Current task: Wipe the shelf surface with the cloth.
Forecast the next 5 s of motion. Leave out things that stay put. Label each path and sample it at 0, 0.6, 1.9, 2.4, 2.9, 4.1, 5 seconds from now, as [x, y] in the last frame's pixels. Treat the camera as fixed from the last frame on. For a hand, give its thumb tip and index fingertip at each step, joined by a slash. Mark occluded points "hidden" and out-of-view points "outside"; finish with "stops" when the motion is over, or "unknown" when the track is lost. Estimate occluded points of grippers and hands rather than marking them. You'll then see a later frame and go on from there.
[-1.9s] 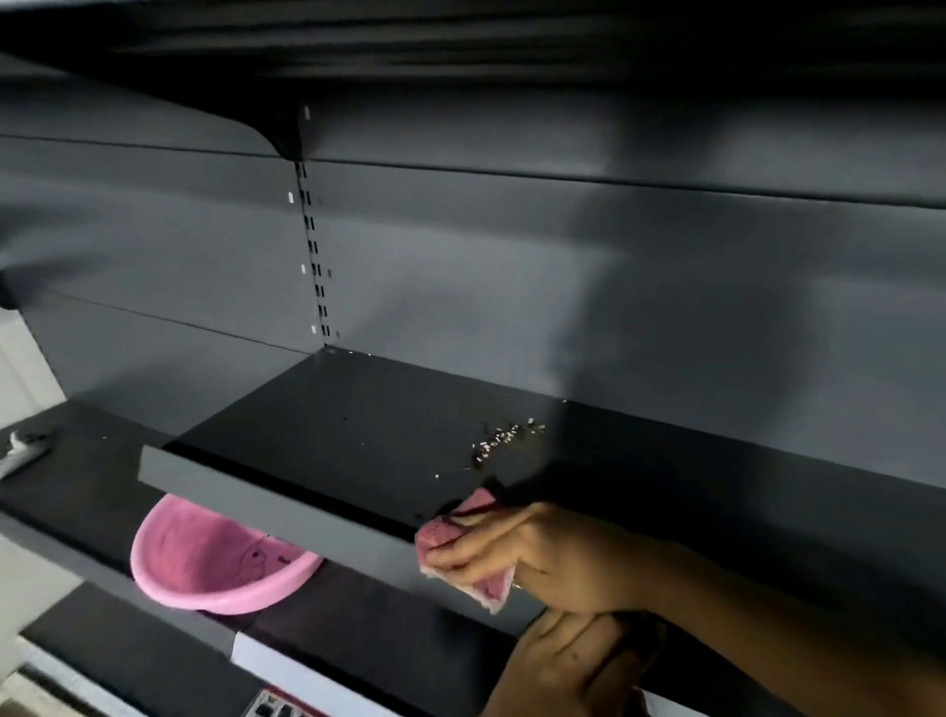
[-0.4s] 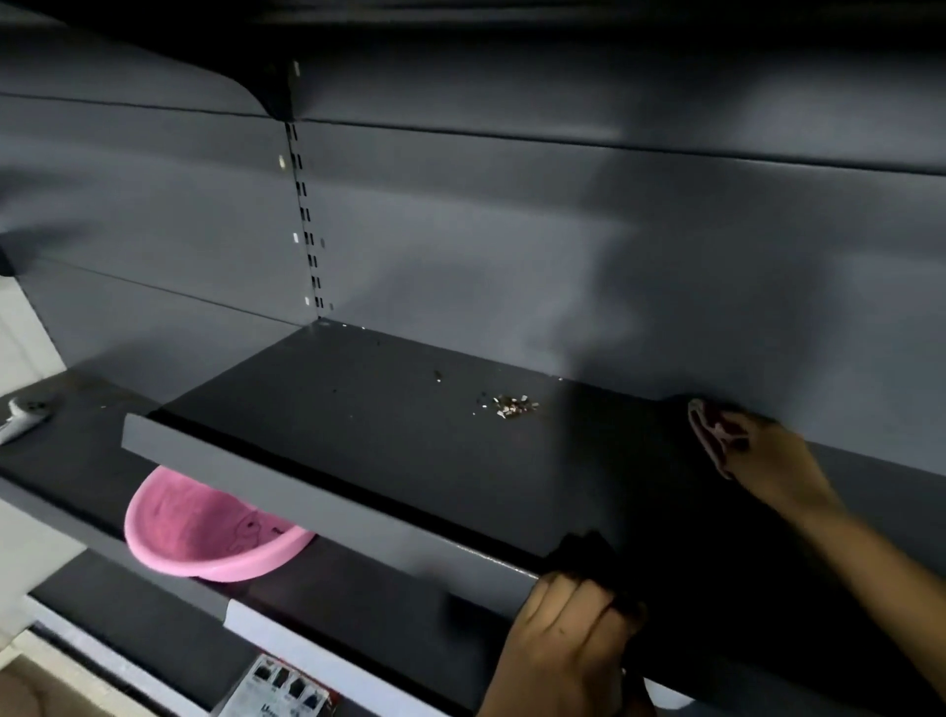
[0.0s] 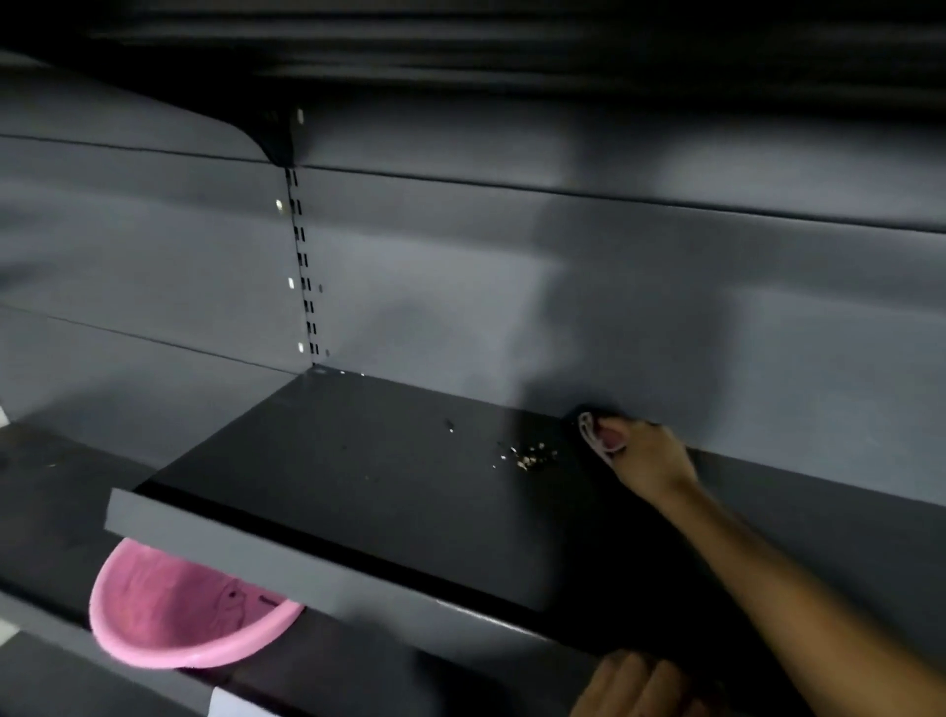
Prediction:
pink cloth: [599, 436] [630, 447] [473, 413] [426, 412] [675, 459] [418, 461] hidden
small pile of crumbs: [528, 457] [528, 457] [528, 457] [528, 457] [528, 457] [407, 463] [330, 454]
right hand: [595, 438]/[589, 431] [639, 446]/[625, 432] [480, 407]/[479, 408] [436, 394]/[427, 391] [656, 448]/[658, 462] [416, 458]/[421, 444] unknown

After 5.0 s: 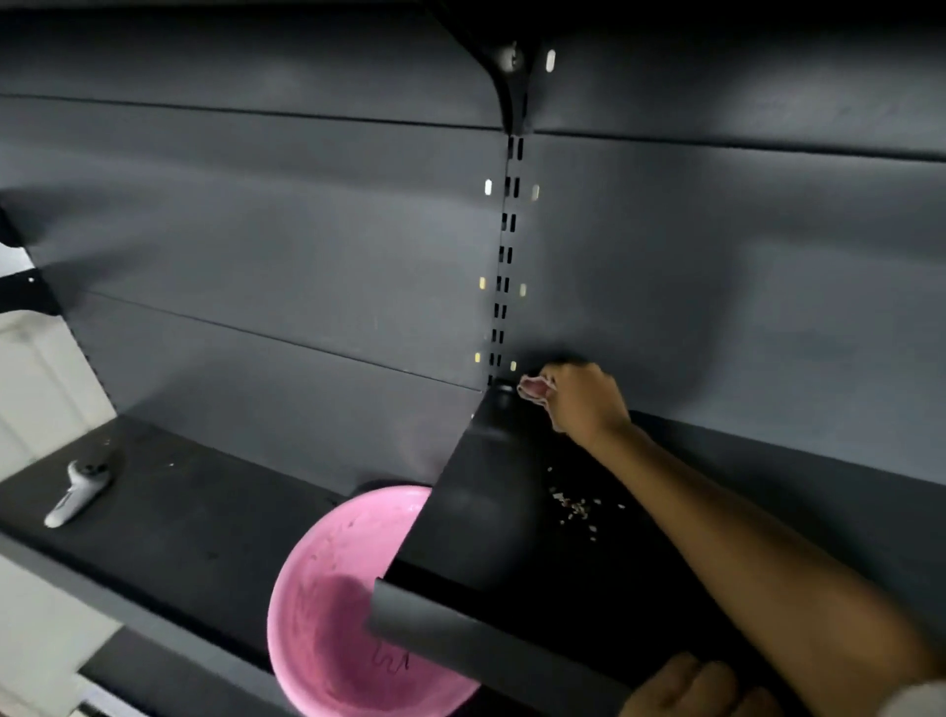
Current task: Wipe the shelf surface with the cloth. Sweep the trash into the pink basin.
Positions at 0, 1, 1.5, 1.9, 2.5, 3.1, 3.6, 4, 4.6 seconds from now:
pink cloth: hidden hidden hidden hidden [576, 518] [717, 670] [583, 608] [514, 504] [602, 514]
small pile of crumbs: [576, 510] [576, 510] [576, 510] [576, 510] [541, 503] [496, 499] stops

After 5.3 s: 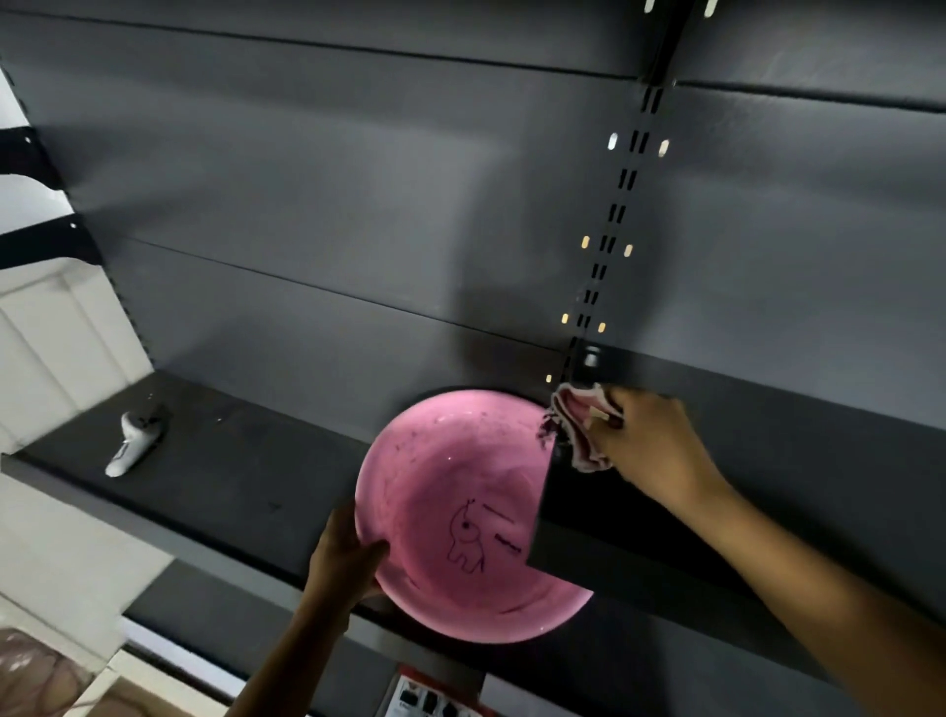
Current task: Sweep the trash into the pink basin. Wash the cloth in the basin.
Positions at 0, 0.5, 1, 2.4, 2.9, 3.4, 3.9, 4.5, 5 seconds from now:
pink cloth: [582, 426] [720, 420] [479, 458] [427, 495] [421, 504] [414, 514] [392, 481] [400, 464] [404, 537]
pink plastic basin: [476, 517] [488, 516] [500, 533] [392, 526] stops
small pile of crumbs: [550, 426] [430, 599] stops
left hand: [388, 552]/[376, 503] [396, 543]/[390, 495] [423, 569]/[407, 507] [404, 471]/[393, 480] unknown
right hand: [590, 409]/[604, 436] [729, 420]/[710, 423] [469, 431]/[486, 443] [491, 429]/[483, 457] unknown

